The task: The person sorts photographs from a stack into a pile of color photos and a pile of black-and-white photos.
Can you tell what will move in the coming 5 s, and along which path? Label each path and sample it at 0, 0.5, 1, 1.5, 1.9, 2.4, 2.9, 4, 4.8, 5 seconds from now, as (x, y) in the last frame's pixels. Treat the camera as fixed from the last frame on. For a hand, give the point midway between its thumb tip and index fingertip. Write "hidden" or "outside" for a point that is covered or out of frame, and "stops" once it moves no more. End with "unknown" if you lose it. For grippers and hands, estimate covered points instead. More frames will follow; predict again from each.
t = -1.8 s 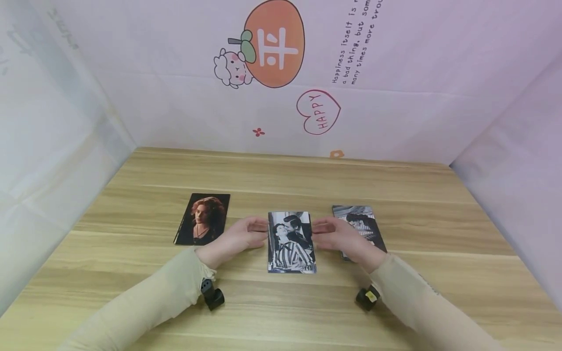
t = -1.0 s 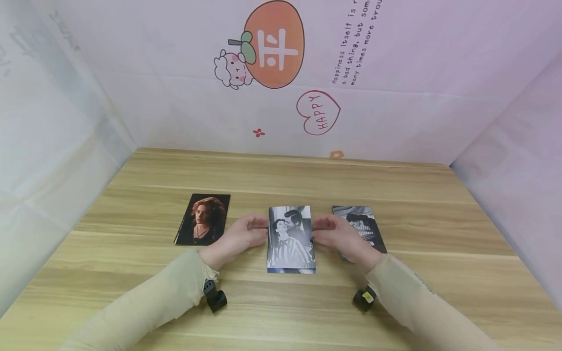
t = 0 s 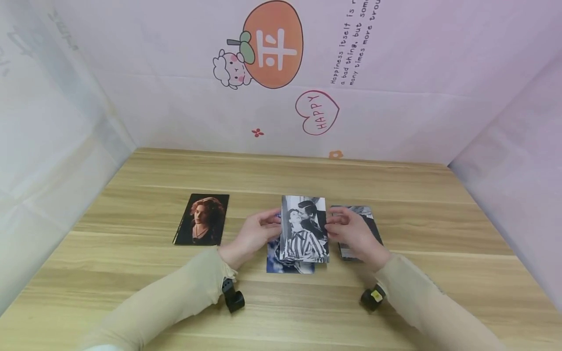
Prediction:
black-and-white photo of a couple with striped shirt: (304, 228) (323, 223) (344, 224) (357, 227) (359, 230) stops
left hand: (287, 220) (305, 214) (327, 215) (339, 219) (342, 222) (343, 224) (342, 226) (345, 222) (311, 212) (299, 212)
right hand: (332, 218) (349, 213) (370, 213) (380, 216) (380, 220) (380, 223) (380, 225) (384, 217) (357, 215) (348, 217)

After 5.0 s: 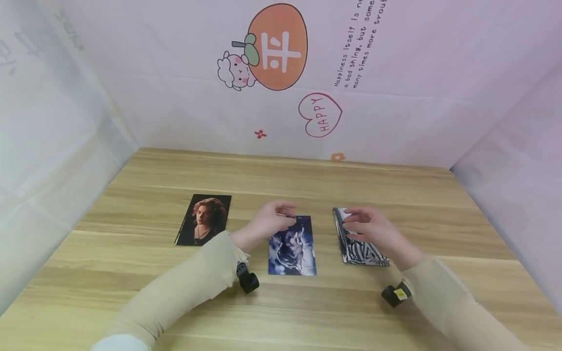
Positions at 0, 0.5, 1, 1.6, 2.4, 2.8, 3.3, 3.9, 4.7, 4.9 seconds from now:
blue-toned color photo of a couple: (292, 245) (292, 245) (292, 245) (291, 244) (293, 244) (292, 242) (287, 236) (276, 228) (242, 219) (230, 218)
left hand: (302, 214) (279, 220) (272, 224) (275, 229) (277, 228) (279, 229) (274, 223) (263, 215) (229, 207) (216, 207)
right hand: (350, 219) (327, 229) (323, 233) (321, 234) (322, 232) (320, 232) (316, 227) (306, 220) (270, 211) (258, 210)

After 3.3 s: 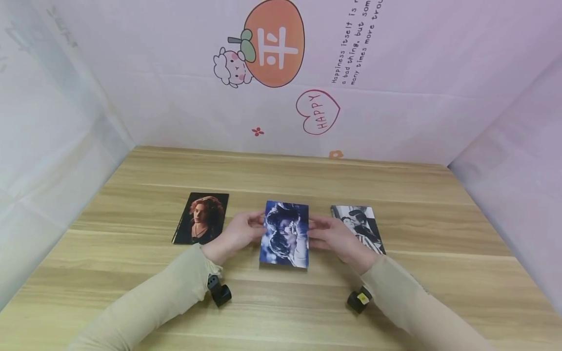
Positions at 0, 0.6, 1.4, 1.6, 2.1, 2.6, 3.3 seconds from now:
blue-toned color photo of a couple: (285, 234) (274, 226) (240, 217) (228, 217) (213, 217) (206, 218) (203, 220)
left hand: (271, 221) (261, 214) (226, 206) (214, 206) (200, 207) (195, 210) (194, 211)
right hand: (314, 226) (304, 218) (268, 209) (255, 208) (241, 209) (233, 211) (232, 214)

